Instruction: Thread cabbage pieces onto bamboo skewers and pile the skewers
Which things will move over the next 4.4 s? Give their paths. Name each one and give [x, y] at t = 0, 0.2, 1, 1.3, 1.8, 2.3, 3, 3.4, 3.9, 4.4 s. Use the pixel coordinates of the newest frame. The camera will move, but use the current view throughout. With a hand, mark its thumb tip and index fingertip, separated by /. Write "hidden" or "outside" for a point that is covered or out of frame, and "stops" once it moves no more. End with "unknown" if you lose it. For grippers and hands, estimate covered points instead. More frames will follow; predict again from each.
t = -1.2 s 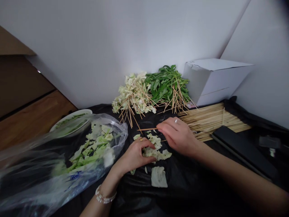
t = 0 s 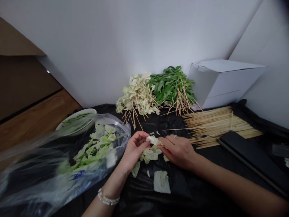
bamboo skewer: [177, 143] [176, 143] [178, 142] [177, 146] [173, 151] [174, 150] [189, 145] [191, 146] [192, 145] [188, 146]
pale cabbage piece: [154, 141] [154, 144] [153, 140] [155, 148] [152, 154] [150, 148] [146, 135] stops
left hand: [153, 143]/[150, 137] [156, 147]/[155, 141] [152, 142]/[150, 138] [160, 148]/[157, 146] [152, 154]/[157, 153] [157, 153]/[155, 145] [148, 137]/[146, 134] [148, 136]/[144, 134] [144, 134]/[143, 134] [145, 137]/[143, 135]
right hand: [160, 146]/[159, 141] [162, 144]/[159, 139] [161, 145]/[160, 136] [161, 150]/[159, 149] [163, 153]/[159, 152] [163, 149]/[152, 139] [165, 143]/[161, 142] [166, 142]/[161, 138] [166, 142]/[161, 138] [166, 144]/[160, 141]

